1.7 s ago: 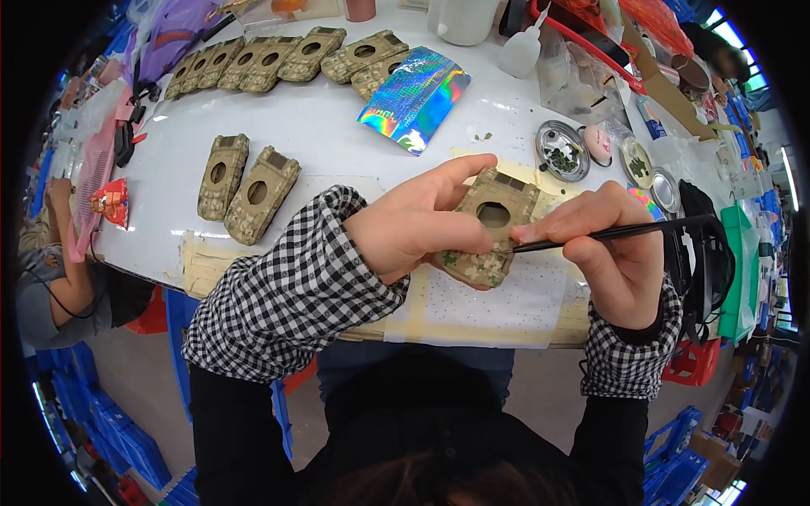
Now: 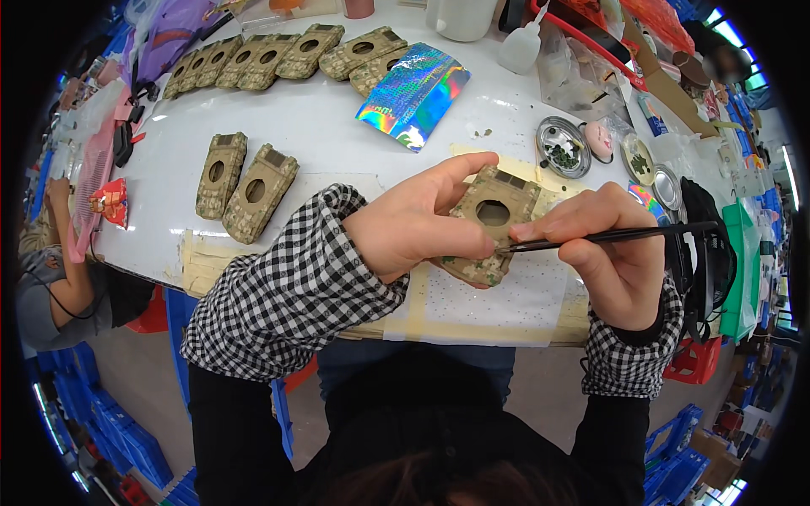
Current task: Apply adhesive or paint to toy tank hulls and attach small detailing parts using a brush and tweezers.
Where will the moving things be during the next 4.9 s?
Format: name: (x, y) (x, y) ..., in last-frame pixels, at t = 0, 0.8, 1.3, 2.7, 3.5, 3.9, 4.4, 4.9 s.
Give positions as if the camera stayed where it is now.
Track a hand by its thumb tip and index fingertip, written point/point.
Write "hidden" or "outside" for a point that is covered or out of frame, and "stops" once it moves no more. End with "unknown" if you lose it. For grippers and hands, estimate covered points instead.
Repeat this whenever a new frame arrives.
camouflage toy tank hull: (487, 226) hidden hidden (488, 186) (361, 227) (303, 216) (291, 217) (289, 219)
black tweezers: (610, 235) (610, 235) (609, 234) (635, 205) (638, 209) (632, 212) stops
right hand: (554, 252)/(555, 233) (554, 249)/(556, 230) (556, 251)/(554, 232) (614, 197)/(601, 181) (597, 216)/(609, 202) (591, 210)/(604, 198) stops

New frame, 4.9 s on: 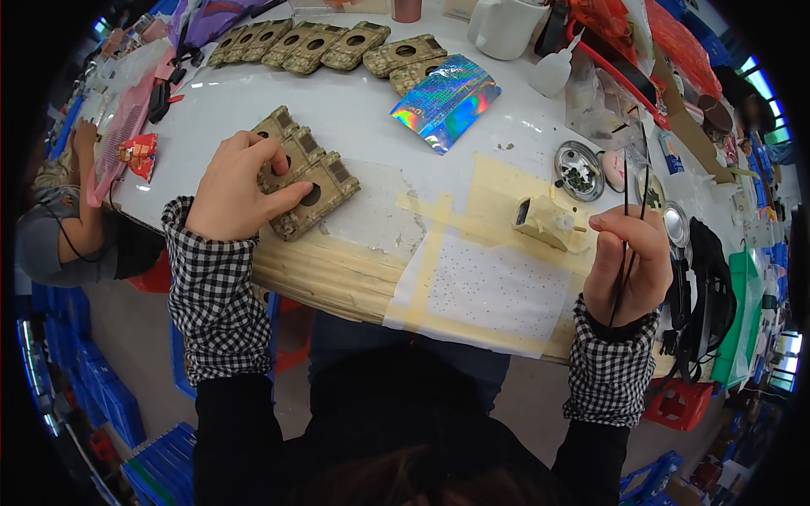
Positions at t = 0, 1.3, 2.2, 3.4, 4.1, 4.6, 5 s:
camouflage toy tank hull: (313, 197) (395, 147) (440, 177) (208, 275) hidden hidden hidden
camouflage toy tank hull: (290, 162) (327, 159) (363, 189) hidden hidden hidden hidden
camouflage toy tank hull: (270, 135) (256, 168) (286, 192) hidden hidden hidden hidden
black tweezers: (632, 235) (624, 228) (620, 233) (649, 253) (640, 253) (643, 244) (637, 245)
left hand: (296, 190)/(270, 171) (261, 155)/(335, 116) (292, 182)/(369, 145) (211, 284)/(196, 284) (235, 283)/(222, 279) (265, 370)/(253, 371) (301, 434)/(286, 429)
right hand: (593, 227)/(610, 216) (591, 214)/(602, 210) (588, 213)/(599, 207) (633, 237)/(636, 215) (622, 239)/(629, 219) (604, 241)/(621, 222) (594, 244)/(616, 228)

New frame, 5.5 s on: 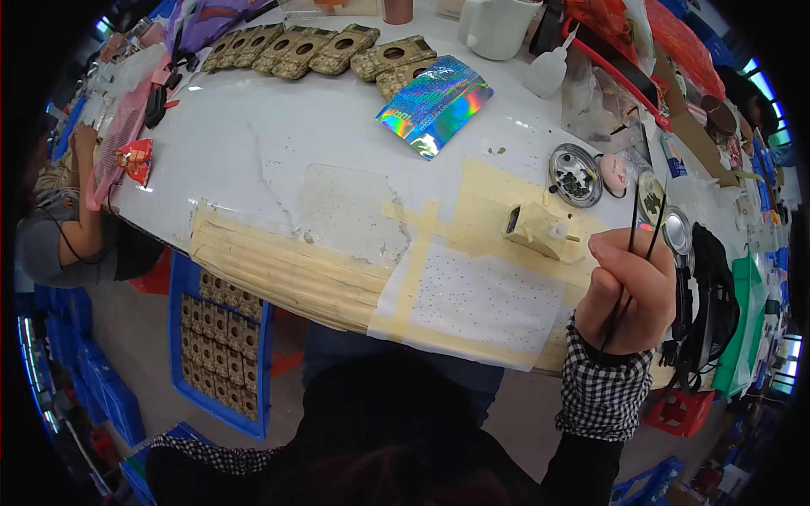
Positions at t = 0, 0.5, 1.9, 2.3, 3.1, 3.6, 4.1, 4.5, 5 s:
camouflage toy tank hull: (401, 78) (401, 78) (428, 77) (462, 80) (470, 131) (493, 161) (515, 203) stops
black tweezers: (635, 263) (646, 256) (664, 250) (672, 277) (610, 258) (649, 278) (632, 260) (629, 261) (642, 264)
thin glue applicator needle: (570, 238) (570, 238) (570, 238) (570, 238) (570, 238) (608, 238) (586, 229) (579, 230) (603, 234)
left hand: (295, 435)/(282, 430) (276, 206)/(271, 193) (421, 95)/(411, 77) (470, 111)/(444, 73) (423, 94)/(478, 104) (458, 121)/(498, 135) (486, 152)/(522, 165) stops
right hand: (576, 261)/(606, 246) (605, 244)/(625, 230) (643, 235)/(645, 222) (654, 246)/(658, 247) (580, 245)/(588, 226) (614, 243)/(625, 233) (590, 232)/(596, 221) (580, 232)/(592, 222) (616, 235)/(617, 224)

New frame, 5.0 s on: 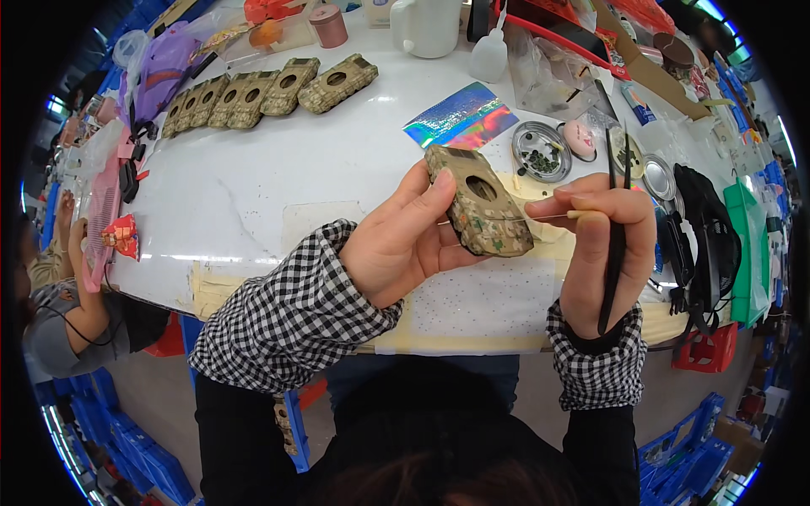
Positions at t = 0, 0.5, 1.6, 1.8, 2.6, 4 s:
camouflage toy tank hull: (480, 201) (467, 184) stops
black tweezers: (616, 231) (578, 232) (510, 284) (508, 282) (507, 277) (509, 276)
thin glue applicator needle: (567, 214) (545, 213) (534, 220) stops
left hand: (437, 163)/(480, 161) (424, 153)/(471, 153) (413, 147)/(471, 155) stops
right hand: (583, 209)/(582, 198) (553, 215)/(565, 200) (465, 294)/(473, 285) (465, 291)/(472, 285) stops

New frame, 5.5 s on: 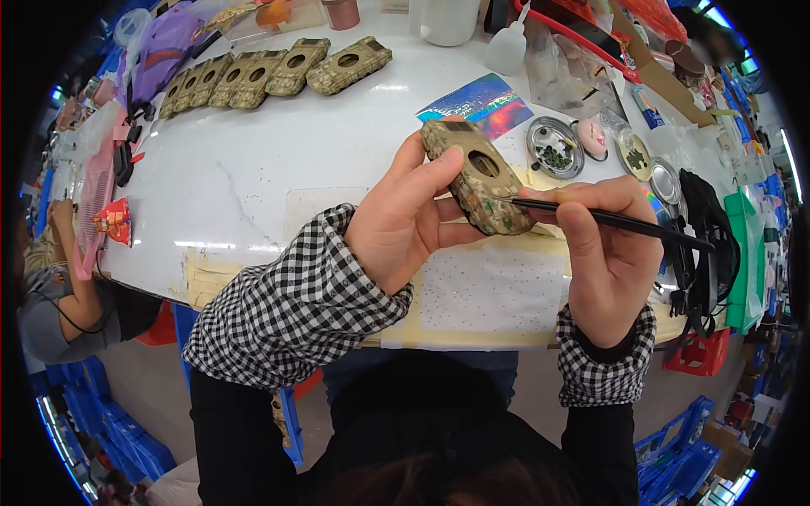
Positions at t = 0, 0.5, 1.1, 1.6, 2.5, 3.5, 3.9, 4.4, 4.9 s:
camouflage toy tank hull: (480, 177) (479, 178) (479, 178) (478, 178) (478, 177) (486, 190) (491, 200) stops
black tweezers: (607, 219) (606, 219) (605, 221) (604, 222) (617, 222) (654, 271) (604, 238) (602, 238) (632, 245)
thin glue applicator needle: hidden hidden hidden hidden hidden (607, 232) (547, 212) (544, 211) hidden
left hand: (448, 143)/(471, 135) (448, 142)/(472, 134) (448, 142)/(474, 136) (456, 143)/(466, 131) (453, 142)/(468, 129) (446, 146)/(489, 156) (451, 153)/(500, 167) (450, 153)/(498, 167) (445, 152)/(491, 163)
right hand: (556, 211)/(560, 200) (555, 212)/(559, 201) (555, 212)/(560, 201) (553, 214)/(559, 202) (587, 214)/(595, 190) (601, 231)/(618, 215) (555, 212)/(558, 203) (554, 209)/(556, 203) (607, 209)/(613, 208)

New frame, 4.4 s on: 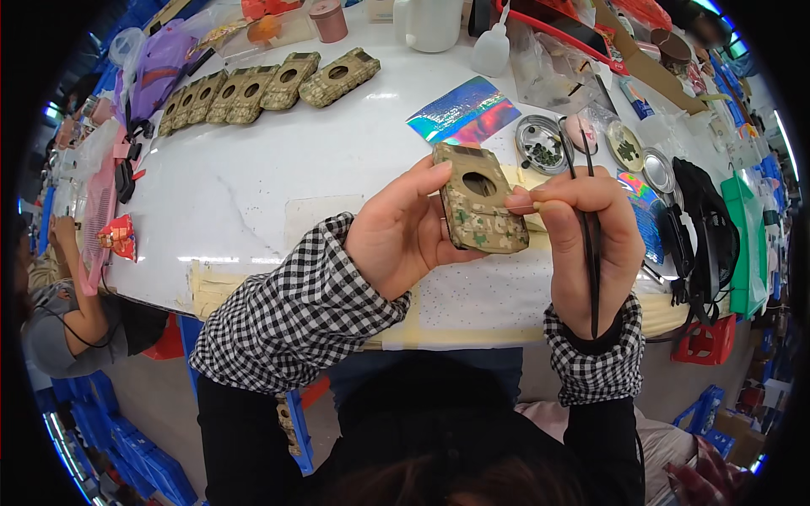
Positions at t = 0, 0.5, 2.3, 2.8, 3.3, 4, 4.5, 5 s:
camouflage toy tank hull: (480, 199) (476, 197) hidden (462, 192) (478, 197) (487, 201) stops
black tweezers: (590, 228) (623, 234) (581, 268) (595, 267) (607, 227) (590, 225) stops
right hand: (540, 203)/(541, 197) (596, 200)/(601, 199) (549, 266)/(548, 266) (570, 262)/(567, 264) (569, 228)/(566, 214) (545, 224)/(546, 213) stops

